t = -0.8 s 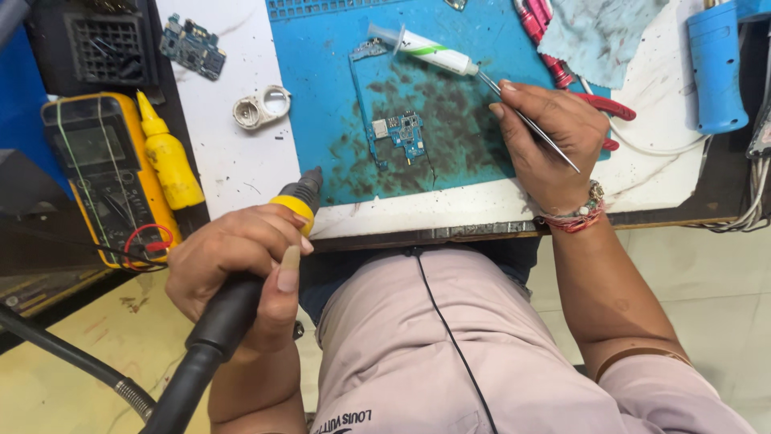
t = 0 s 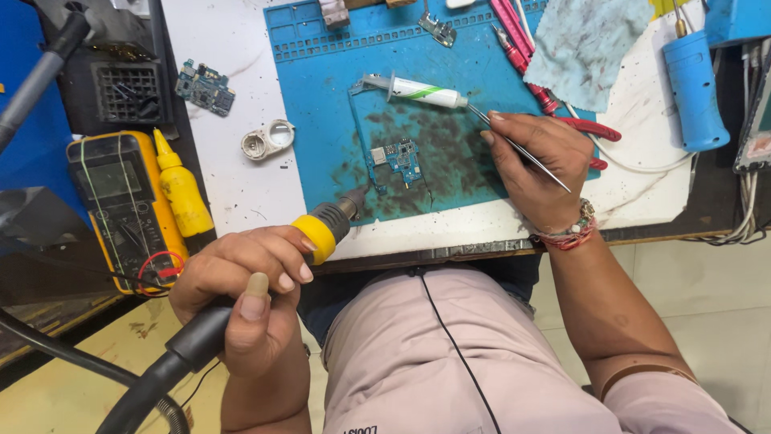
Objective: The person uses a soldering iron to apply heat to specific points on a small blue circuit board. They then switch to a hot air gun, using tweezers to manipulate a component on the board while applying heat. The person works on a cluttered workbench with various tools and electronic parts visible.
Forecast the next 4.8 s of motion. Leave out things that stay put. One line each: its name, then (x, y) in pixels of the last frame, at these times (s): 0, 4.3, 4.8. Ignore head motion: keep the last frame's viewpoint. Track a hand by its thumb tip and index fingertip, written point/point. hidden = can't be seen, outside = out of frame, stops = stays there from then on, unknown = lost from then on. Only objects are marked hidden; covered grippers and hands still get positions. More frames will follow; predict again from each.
metal tweezers: (519, 148) (436, 158) (481, 175)
small blue circuit board: (395, 158) (391, 159) (376, 173)
right hand: (490, 133)/(494, 117) (392, 195)/(419, 142) (469, 178)/(475, 155)

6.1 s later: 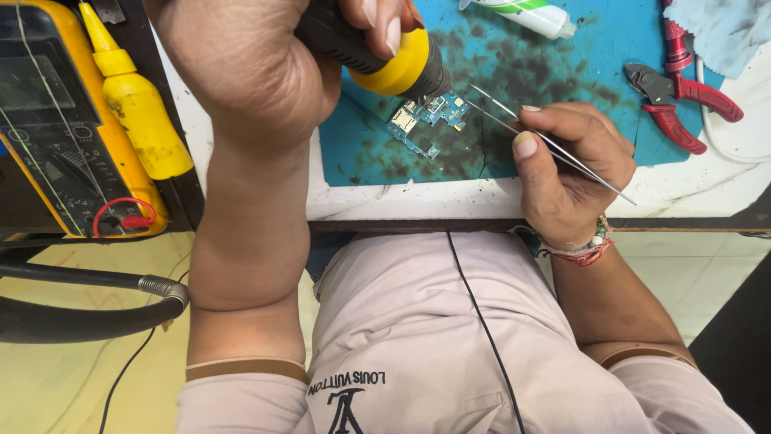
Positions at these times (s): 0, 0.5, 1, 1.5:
hot air gun with black handle and yellow collar: (347, 33) (367, 48) (347, 34) (350, 35)
left hand: outside outside/(390, 18) outside outside/(372, 18)

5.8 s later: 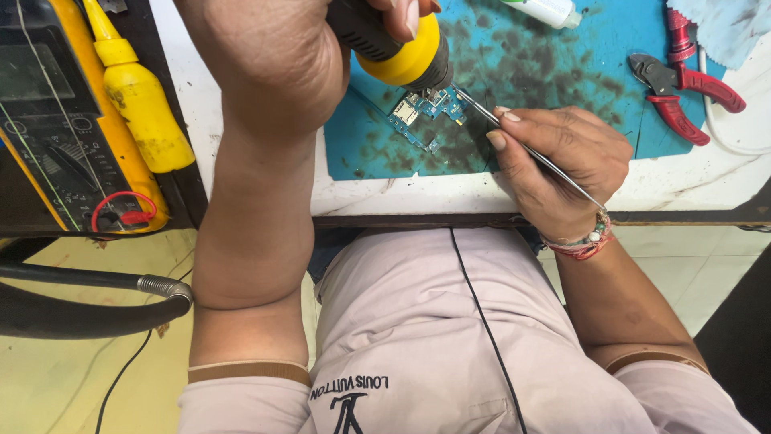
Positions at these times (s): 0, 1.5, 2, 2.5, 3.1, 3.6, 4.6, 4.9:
hot air gun with black handle and yellow collar: hidden hidden hidden (362, 34) (363, 35) (362, 35) (358, 15) (369, 22)
right hand: (492, 132)/(506, 116) (491, 131)/(506, 115) (491, 131)/(506, 116) (492, 132)/(507, 116) (494, 129)/(509, 114) (496, 133)/(509, 121) (509, 128)/(522, 114) (510, 129)/(522, 116)

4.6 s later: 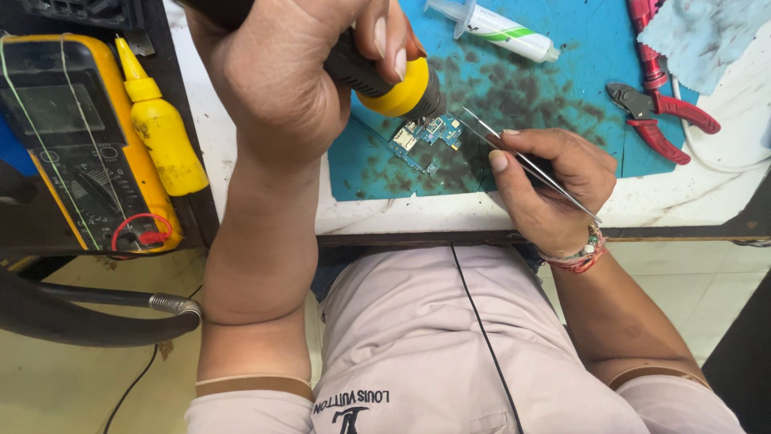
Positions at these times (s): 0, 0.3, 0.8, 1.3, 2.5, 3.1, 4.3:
hot air gun with black handle and yellow collar: (354, 63) (363, 69) (364, 64) (332, 48) (339, 66) (351, 75) (344, 68)
metal tweezers: (530, 166) (531, 168) (534, 166) (549, 178) (536, 171) stops
left hand: outside/(384, 25) outside/(397, 28) outside/(391, 36) outside/(351, 39) outside/(371, 21) outside/(377, 46) (343, 5)/(373, 26)
right hand: (500, 151)/(511, 138) (500, 152)/(511, 140) (504, 149)/(515, 138) (510, 164)/(520, 149) (508, 154)/(515, 145) stops

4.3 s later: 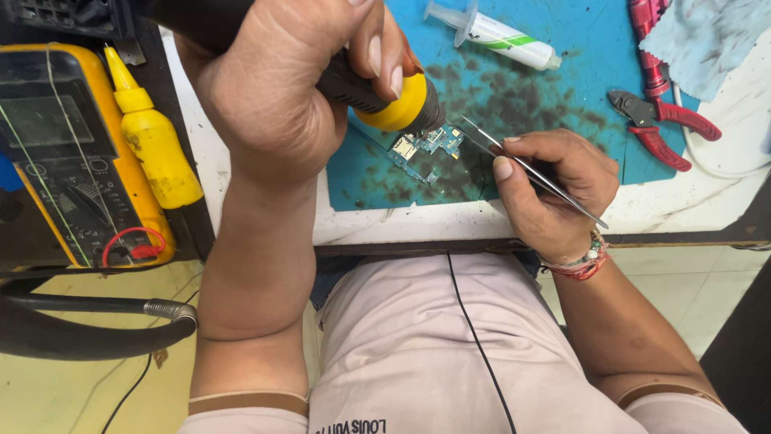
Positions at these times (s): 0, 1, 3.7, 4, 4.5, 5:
hot air gun with black handle and yellow collar: (342, 77) (341, 79) (366, 97) (359, 91) (357, 91) (357, 98)
left hand: (341, 14)/(372, 34) (342, 6)/(371, 50) (378, 31)/(390, 60) (352, 33)/(380, 63) (363, 27)/(378, 78) (362, 32)/(385, 65)

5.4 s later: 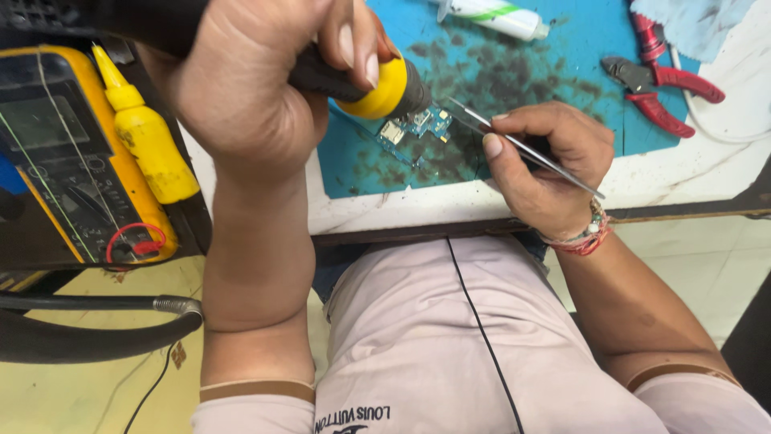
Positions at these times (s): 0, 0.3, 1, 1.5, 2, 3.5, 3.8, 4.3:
hot air gun with black handle and yellow collar: (318, 70) (338, 76) (319, 70) (322, 71) (320, 70) (319, 68) (321, 77) (344, 85)
left hand: (305, 12)/(343, 17) outside/(363, 40) outside/(337, 26) outside/(347, 25) (308, 8)/(346, 37) outside/(343, 30) outside/(355, 37) (376, 6)/(384, 51)

